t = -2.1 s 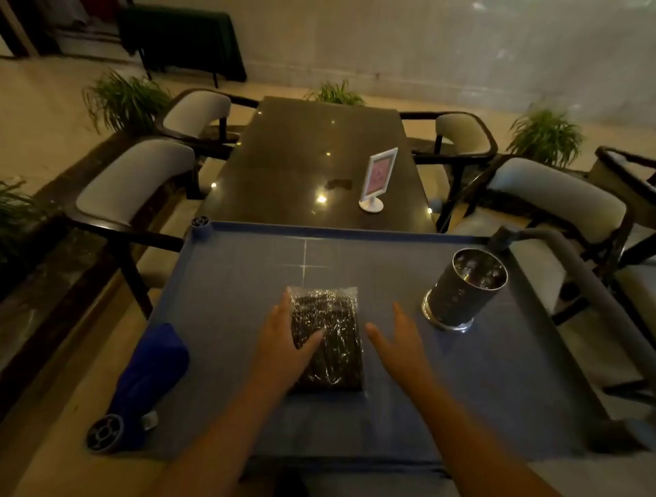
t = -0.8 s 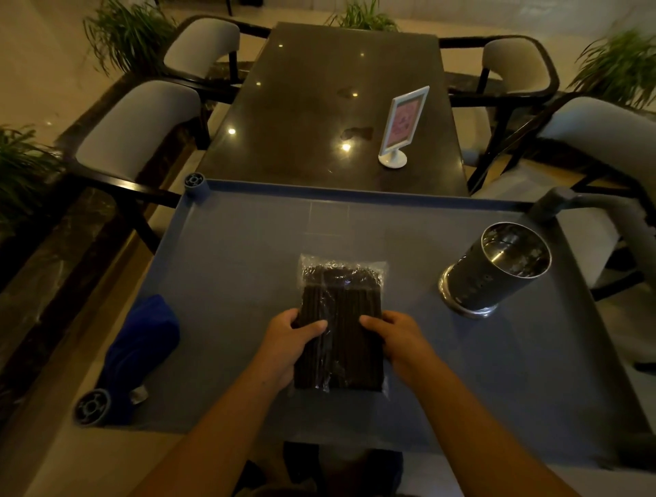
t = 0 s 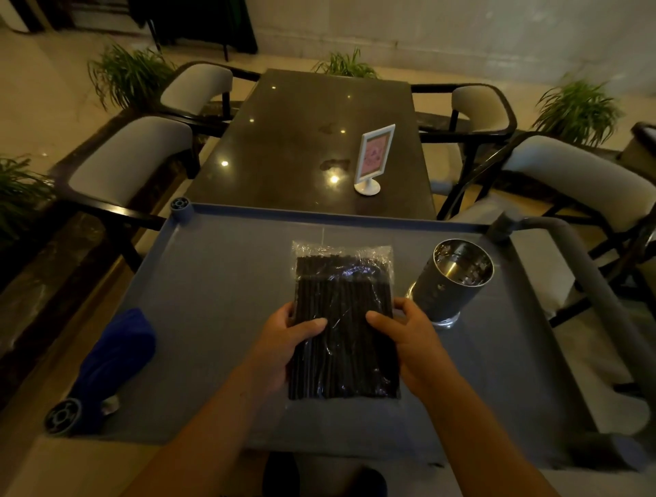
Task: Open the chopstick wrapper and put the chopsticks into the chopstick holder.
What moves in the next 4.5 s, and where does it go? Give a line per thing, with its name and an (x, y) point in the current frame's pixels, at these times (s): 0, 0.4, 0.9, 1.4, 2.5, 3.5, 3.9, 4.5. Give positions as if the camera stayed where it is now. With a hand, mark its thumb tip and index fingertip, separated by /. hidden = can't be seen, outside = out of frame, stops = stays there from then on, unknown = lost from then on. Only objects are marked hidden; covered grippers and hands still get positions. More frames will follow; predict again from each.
clear plastic wrapper: (343, 322) (351, 327) (360, 319) (352, 315) (365, 308) (347, 340) (356, 341) (357, 338)
large bundle of black chopsticks: (343, 328) (350, 335) (359, 327) (351, 322) (335, 356) (339, 355) (351, 347) (352, 345)
left hand: (327, 326)/(320, 306) (332, 329)/(330, 309) (353, 325)/(346, 308) (344, 317)/(340, 302) (329, 302)/(333, 288) (356, 321)/(349, 299) (355, 340)/(347, 315) (356, 339)/(349, 315)
right hand: (367, 315)/(375, 302) (373, 320)/(375, 303) (383, 313)/(386, 292) (377, 293)/(391, 267) (289, 269)/(306, 241) (308, 258)/(316, 260) (331, 257)/(338, 260) (346, 243)/(352, 246)

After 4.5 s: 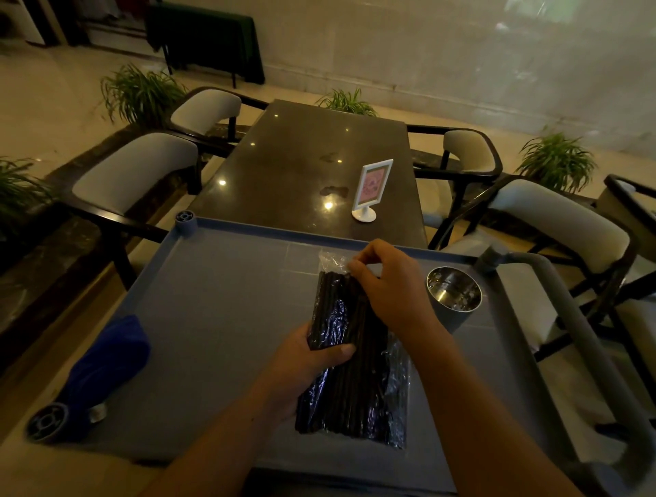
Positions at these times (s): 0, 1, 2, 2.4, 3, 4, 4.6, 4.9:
clear plastic wrapper: (357, 350) (348, 364) (354, 371) (356, 371) (357, 368) (362, 385) (354, 378) (357, 377)
large bundle of black chopsticks: (351, 358) (345, 376) (351, 385) (352, 384) (354, 382) (357, 407) (349, 404) (353, 401)
left hand: (354, 353)/(348, 331) (345, 372)/(340, 350) (350, 378)/(346, 356) (353, 378)/(349, 357) (352, 376)/(350, 359) (355, 402)/(348, 380) (347, 399)/(340, 377) (351, 395)/(345, 373)
right hand: (349, 261)/(354, 265) (355, 269)/(360, 270) (370, 260)/(373, 265) (373, 256)/(376, 262) (367, 249)/(372, 256) (360, 256)/(369, 254) (368, 246)/(375, 249) (381, 262)/(389, 266)

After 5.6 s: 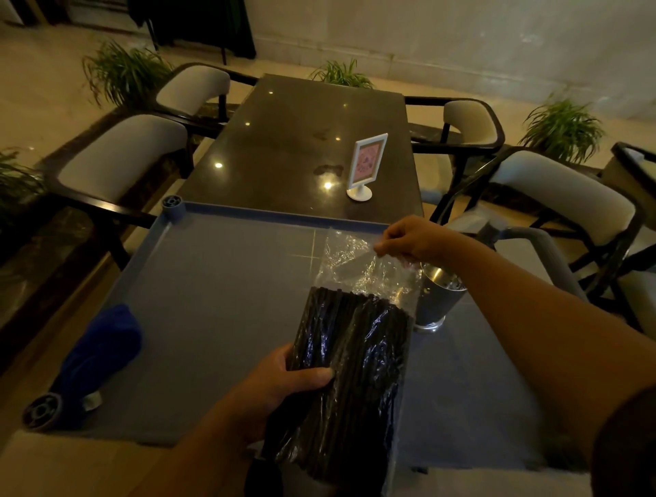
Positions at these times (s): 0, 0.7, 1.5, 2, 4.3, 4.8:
clear plastic wrapper: (351, 359) (331, 335) (357, 335) (380, 329) (449, 286) (456, 277)
large bundle of black chopsticks: (344, 384) (327, 357) (354, 353) (378, 343) (449, 290) (457, 279)
left hand: (333, 378)/(332, 356) (323, 349)/(325, 334) (353, 314)/(360, 318) (328, 308)/(342, 256) (451, 270)/(445, 281) unknown
right hand: (373, 248)/(379, 256) (395, 308)/(395, 280) (366, 358)/(369, 312) (393, 348)/(404, 298) (446, 287)/(448, 247) unknown

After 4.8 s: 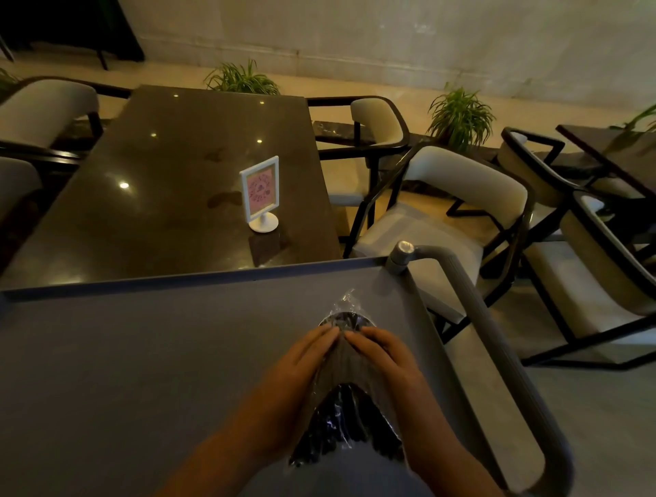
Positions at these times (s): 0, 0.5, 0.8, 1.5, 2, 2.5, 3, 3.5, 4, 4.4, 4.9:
clear plastic wrapper: (350, 365) (356, 352) (358, 325) (353, 328) (353, 337) (350, 342) (357, 331) (366, 308) (384, 283) (375, 301) (363, 302)
large bundle of black chopsticks: (350, 371) (355, 355) (356, 334) (350, 349) stops

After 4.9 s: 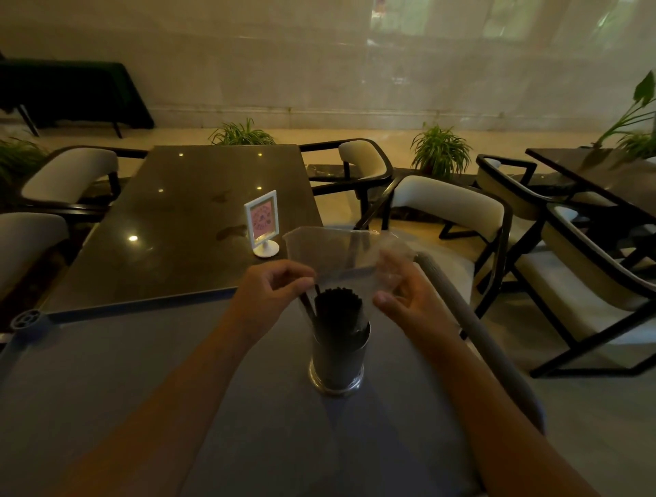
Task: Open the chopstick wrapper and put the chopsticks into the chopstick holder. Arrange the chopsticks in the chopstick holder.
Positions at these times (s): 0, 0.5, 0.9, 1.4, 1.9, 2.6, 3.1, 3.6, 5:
clear plastic wrapper: (343, 275) (352, 249) (353, 243) (356, 249) (355, 208) (170, 292) (164, 371) (186, 436) (187, 433)
left hand: (309, 281)/(314, 272) (311, 240)/(313, 241) (314, 226)/(313, 230) (316, 259)/(321, 249) (304, 217)/(309, 213) (107, 319)/(121, 311) (138, 383)/(146, 369) (141, 447)/(154, 423) (221, 401)/(219, 393)
right hand: (367, 295)/(375, 253) (388, 257)/(385, 258) (398, 238)/(392, 237) (401, 241)/(393, 242) (408, 195)/(400, 192) (238, 285)/(219, 289) (214, 397)/(212, 392) (240, 434)/(240, 411) (241, 415)/(239, 397)

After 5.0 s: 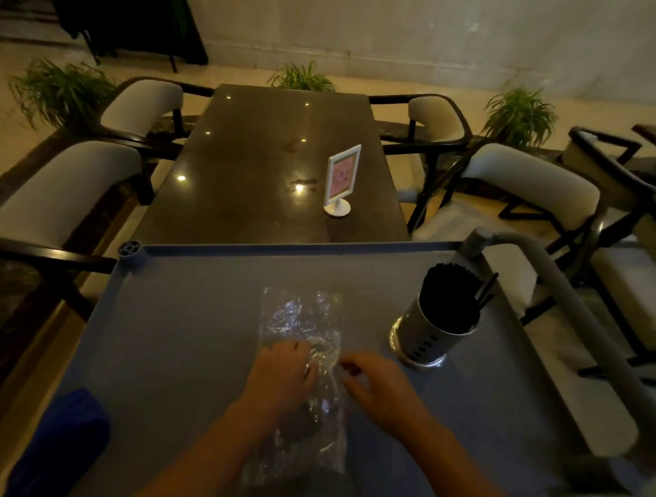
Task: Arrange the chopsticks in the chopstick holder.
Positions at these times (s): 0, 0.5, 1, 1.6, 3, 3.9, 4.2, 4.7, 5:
clear plastic wrapper: (299, 384) (362, 354) stops
large bundle of black chopsticks: (448, 304) (448, 304) (440, 304) (444, 305) (438, 299) (440, 304) (441, 303) (442, 307) (472, 306)
small bunch of black chopsticks: hidden hidden hidden hidden hidden (423, 270) (436, 246) (470, 216) (441, 232)
left hand: (318, 357)/(311, 347) (423, 283)/(427, 276) (429, 276)/(419, 259) (440, 269)/(448, 276) (425, 300)/(434, 281) (444, 269)/(444, 262) (454, 237)/(473, 235) (462, 165)/(473, 175) (412, 178)/(427, 184)
right hand: (340, 374)/(335, 356) (497, 320)/(495, 327) (480, 263)/(486, 284) (483, 272)/(464, 286) (449, 302)/(452, 286) (449, 306)/(448, 290) (452, 306)/(450, 289) (460, 299)/(456, 279) (526, 249)/(502, 243)

